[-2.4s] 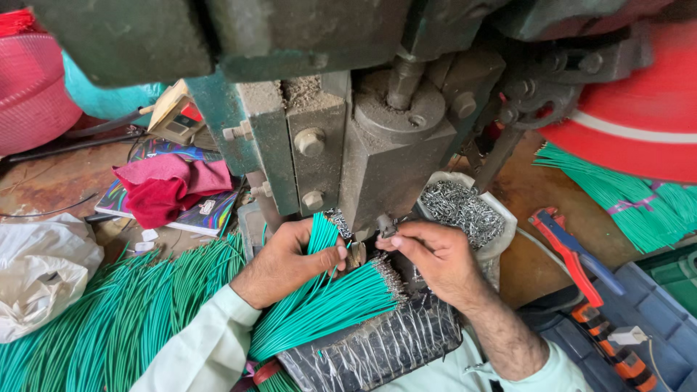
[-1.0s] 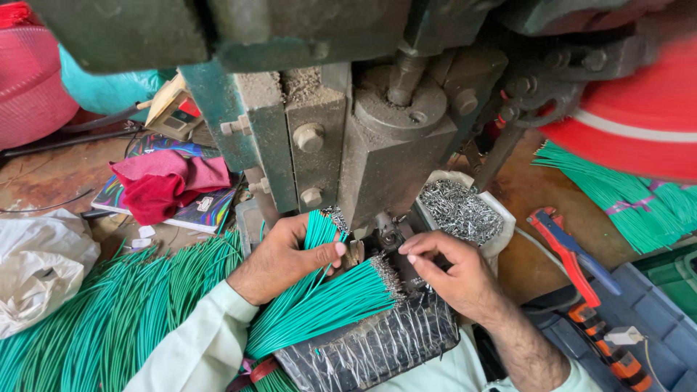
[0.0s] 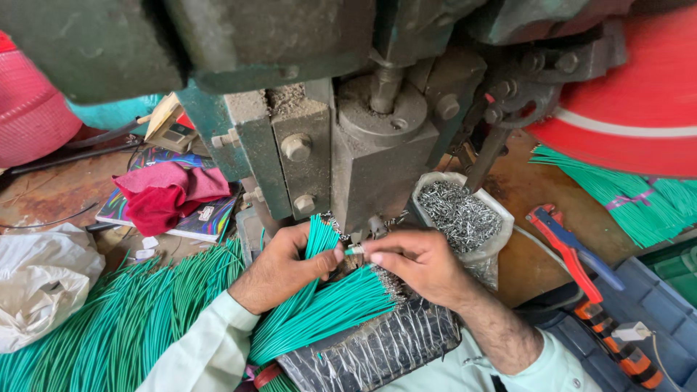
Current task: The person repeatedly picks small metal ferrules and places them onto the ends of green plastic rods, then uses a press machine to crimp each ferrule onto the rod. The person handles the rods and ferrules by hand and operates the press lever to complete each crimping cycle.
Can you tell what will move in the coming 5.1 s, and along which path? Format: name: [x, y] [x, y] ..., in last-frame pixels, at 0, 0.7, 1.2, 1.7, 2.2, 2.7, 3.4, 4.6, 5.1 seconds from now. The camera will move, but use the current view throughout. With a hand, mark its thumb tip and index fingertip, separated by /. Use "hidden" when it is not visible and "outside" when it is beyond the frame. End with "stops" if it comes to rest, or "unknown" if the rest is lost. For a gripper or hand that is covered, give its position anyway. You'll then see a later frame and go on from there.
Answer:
right hand: [376, 258]/[369, 250] [407, 251]/[400, 242] [369, 246]/[371, 246] [376, 259]/[368, 251] [401, 252]/[395, 249] [369, 246]/[370, 245] [426, 278]/[420, 274] [369, 252]/[365, 247] [420, 269]/[417, 266]

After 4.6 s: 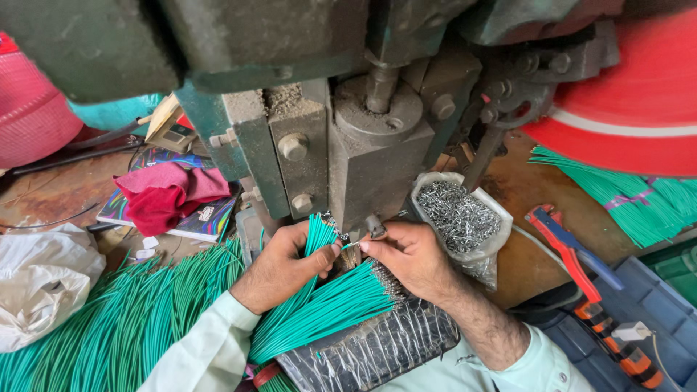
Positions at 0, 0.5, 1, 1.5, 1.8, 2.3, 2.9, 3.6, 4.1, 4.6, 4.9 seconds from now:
bunch of green rods: [317, 242] [319, 242] [319, 242] [319, 240] [318, 242] [315, 242] [318, 241] [317, 242] [312, 242] [340, 231] [328, 230]
left hand: [338, 249]/[335, 255] [338, 254]/[340, 251] [338, 248]/[336, 255] [339, 247]/[334, 255] [341, 256]/[340, 251] [339, 251]/[338, 252] [338, 246]/[333, 253] [335, 249]/[336, 242] [338, 255]/[332, 252] [358, 247]/[358, 241] [345, 246]/[347, 242]
right hand: [368, 250]/[364, 245] [418, 267]/[416, 264] [370, 243]/[368, 241] [371, 252]/[365, 244] [420, 294]/[413, 286] [383, 241]/[374, 236] [368, 242]/[364, 239] [467, 218]/[461, 213] [431, 262]/[422, 256] [430, 266]/[431, 254] [437, 236]/[436, 241]

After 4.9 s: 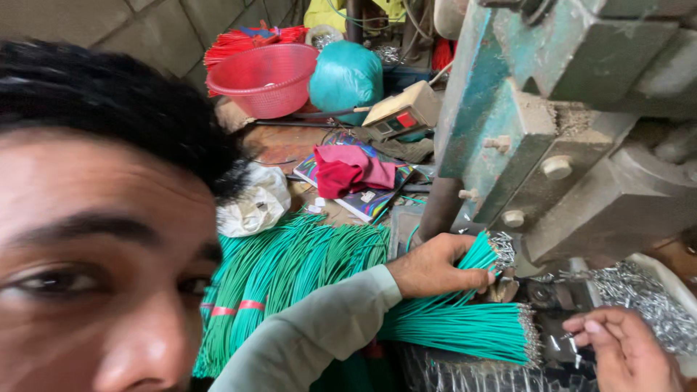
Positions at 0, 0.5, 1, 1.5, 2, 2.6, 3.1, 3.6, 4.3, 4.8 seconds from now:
left hand: [491, 281]/[491, 278] [489, 281]/[485, 283] stops
right hand: [590, 320]/[585, 324] [527, 293]/[520, 284] [515, 287]/[511, 285] [541, 313]/[531, 298] [580, 325]/[569, 313] [515, 291]/[515, 290] [514, 290]/[513, 289] [582, 348]/[581, 335] [521, 291]/[517, 287] [514, 291]/[515, 293]

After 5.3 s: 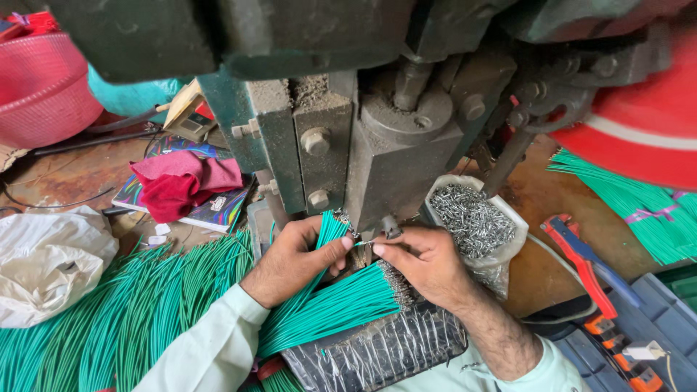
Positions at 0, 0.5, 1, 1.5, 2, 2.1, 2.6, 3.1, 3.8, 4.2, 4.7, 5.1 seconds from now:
bunch of green rods: [330, 236] [329, 238] [330, 238] [332, 238] [330, 238] [331, 238] [332, 240] [332, 236] [334, 237] [337, 243] [351, 269] [329, 241]
left hand: [348, 241]/[346, 251] [351, 251]/[346, 252] [348, 246]/[346, 256] [348, 247]/[349, 254] [348, 247]/[347, 253] [351, 249]/[350, 254] [350, 257]/[347, 257] [350, 247]/[348, 252] [353, 251]/[347, 255] [357, 263]/[354, 259] [358, 289]/[355, 276] [344, 252]/[353, 249]
right hand: [380, 252]/[377, 248] [416, 268]/[417, 261] [377, 244]/[376, 243] [377, 245]/[372, 241] [379, 244]/[375, 240] [381, 249]/[375, 243] [429, 280]/[428, 272] [382, 243]/[377, 236] [384, 252]/[377, 244] [475, 236]/[468, 218] [462, 248]/[455, 239] [436, 277]/[428, 267]

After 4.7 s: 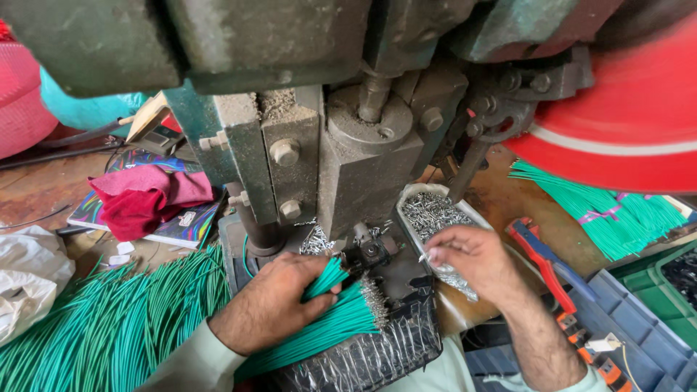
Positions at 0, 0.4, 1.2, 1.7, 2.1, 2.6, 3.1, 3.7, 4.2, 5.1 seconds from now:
bunch of green rods: [325, 279] [302, 252] stops
left hand: [332, 299]/[329, 286] [317, 262]/[326, 259] [322, 259]/[320, 263] [324, 258]/[323, 262] [324, 260]/[323, 262] [324, 269]/[321, 270] [320, 259]/[320, 264] [322, 260]/[320, 263] [324, 265]/[322, 268] [321, 257]/[321, 259]
right hand: [432, 253]/[426, 244] [409, 282]/[400, 273] [357, 253]/[355, 250] [352, 254]/[352, 253] [354, 260]/[350, 256] [403, 285]/[401, 278] [356, 252]/[354, 250] [351, 255]/[353, 254] [384, 282]/[379, 272] [353, 253]/[349, 249]

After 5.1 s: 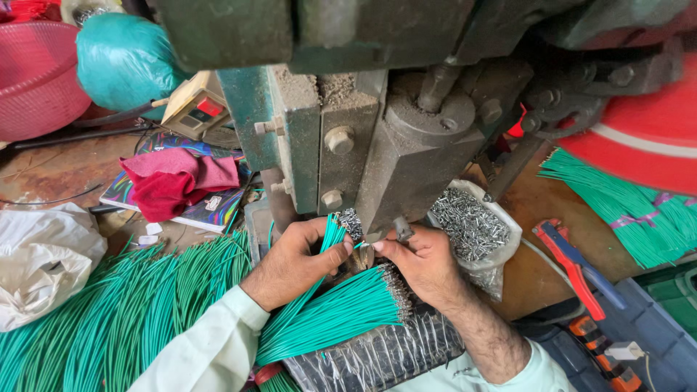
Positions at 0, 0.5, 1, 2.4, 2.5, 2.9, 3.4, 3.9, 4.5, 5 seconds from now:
right hand: [381, 245]/[376, 241] [384, 255]/[380, 249] [420, 260]/[415, 255] [430, 275]/[426, 268] [422, 259]/[415, 253] [382, 244]/[377, 242] [382, 254]/[376, 249] [430, 284]/[432, 279] [379, 248]/[379, 248] [410, 276]/[400, 268]

